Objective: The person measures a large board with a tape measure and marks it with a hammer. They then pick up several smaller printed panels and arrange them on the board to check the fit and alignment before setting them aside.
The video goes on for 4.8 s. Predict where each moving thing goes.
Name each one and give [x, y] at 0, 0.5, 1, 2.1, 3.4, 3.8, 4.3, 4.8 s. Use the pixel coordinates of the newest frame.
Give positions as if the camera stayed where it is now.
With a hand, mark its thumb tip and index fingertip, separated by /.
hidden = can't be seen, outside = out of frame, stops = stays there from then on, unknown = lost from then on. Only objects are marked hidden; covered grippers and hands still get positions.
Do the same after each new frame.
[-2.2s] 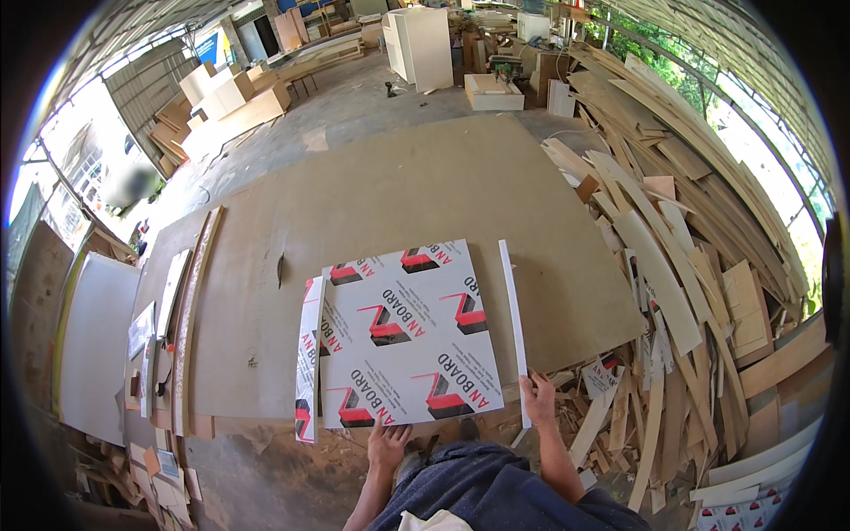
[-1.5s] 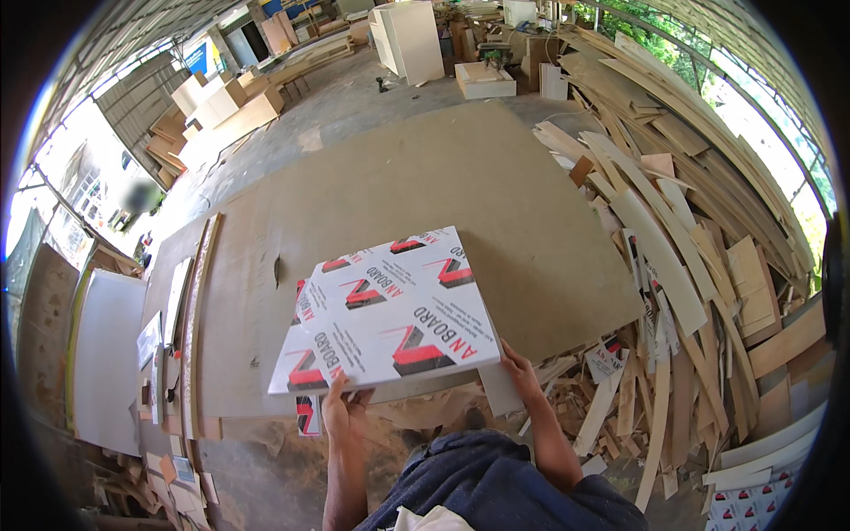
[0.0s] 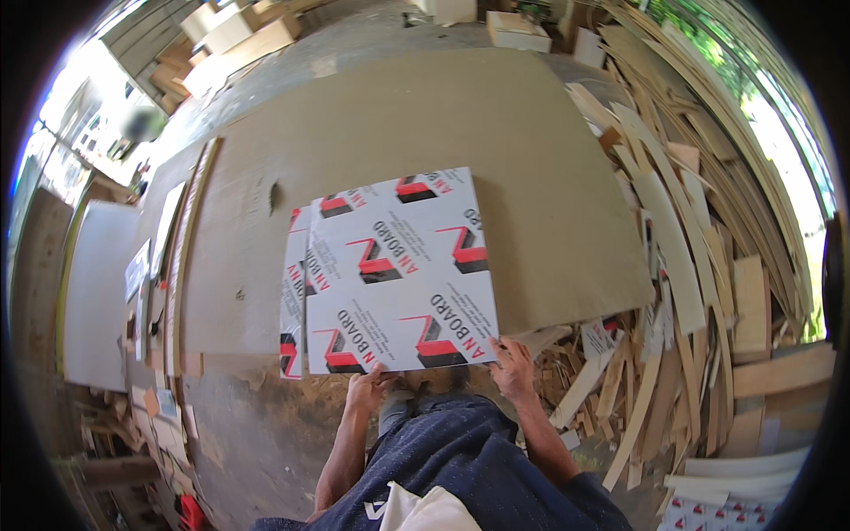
narrow AN BOARD printed strip: [294, 292] [294, 292] [186, 306] [233, 300] hidden hidden hidden hidden
left hand: [378, 364]/[384, 361] [348, 371]/[345, 377] [321, 357]/[291, 341] [332, 352]/[340, 338] [335, 373]/[314, 329] [345, 373]/[312, 331] [346, 372]/[312, 354] [348, 365]/[312, 345]
right hand: [492, 363]/[493, 338] [499, 360]/[500, 331] [433, 363]/[425, 367] [445, 355]/[436, 336] [492, 357]/[487, 309] [490, 353]/[487, 310] [476, 359]/[487, 318] [476, 354]/[491, 316]

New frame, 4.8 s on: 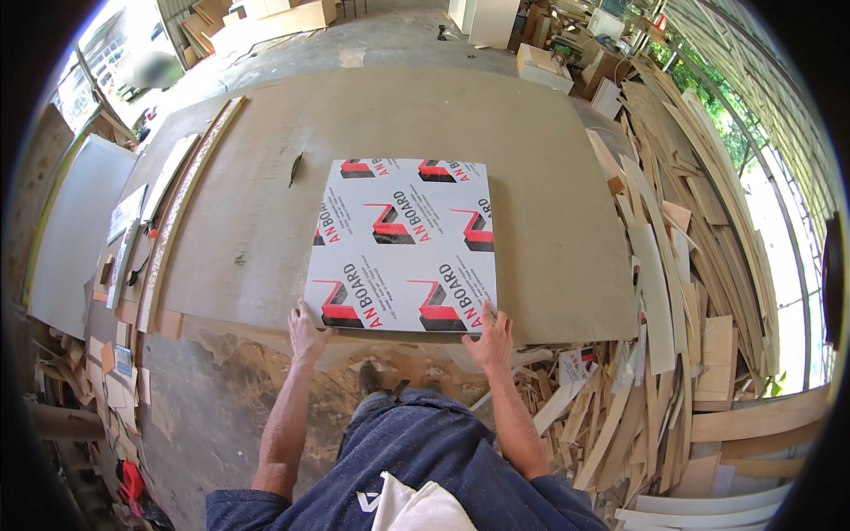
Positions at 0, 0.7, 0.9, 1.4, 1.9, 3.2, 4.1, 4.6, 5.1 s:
left hand: [332, 332]/[300, 303] [319, 331]/[300, 308] [309, 329]/[299, 305] [309, 331]/[298, 307] [328, 331]/[297, 314] [320, 306]/[312, 299] [327, 268]/[324, 260] [333, 212]/[331, 217] [329, 208]/[328, 210]
right hand: [467, 340]/[488, 303] [475, 338]/[493, 313] [483, 338]/[492, 315] [485, 338]/[492, 317] [466, 338]/[495, 316] [490, 312]/[501, 311] [503, 305]/[509, 303] [492, 227]/[497, 233] [490, 222]/[492, 226]

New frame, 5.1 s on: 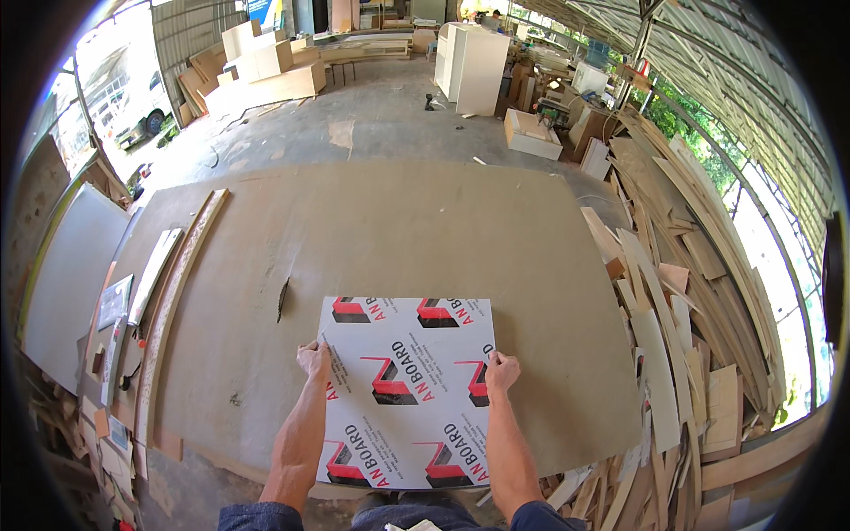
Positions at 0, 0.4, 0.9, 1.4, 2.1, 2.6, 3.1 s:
left hand: [324, 342]/[323, 343] [325, 342]/[324, 342] [326, 341]/[324, 343] [328, 341]/[318, 342] [361, 383]/[342, 355] [303, 523]/[280, 514] outside
right hand: [494, 352]/[495, 355] [495, 353]/[496, 357] [494, 354]/[493, 358] [490, 324]/[494, 329] [450, 332]/[469, 308] [315, 510]/[309, 479] [371, 450]/[377, 422]

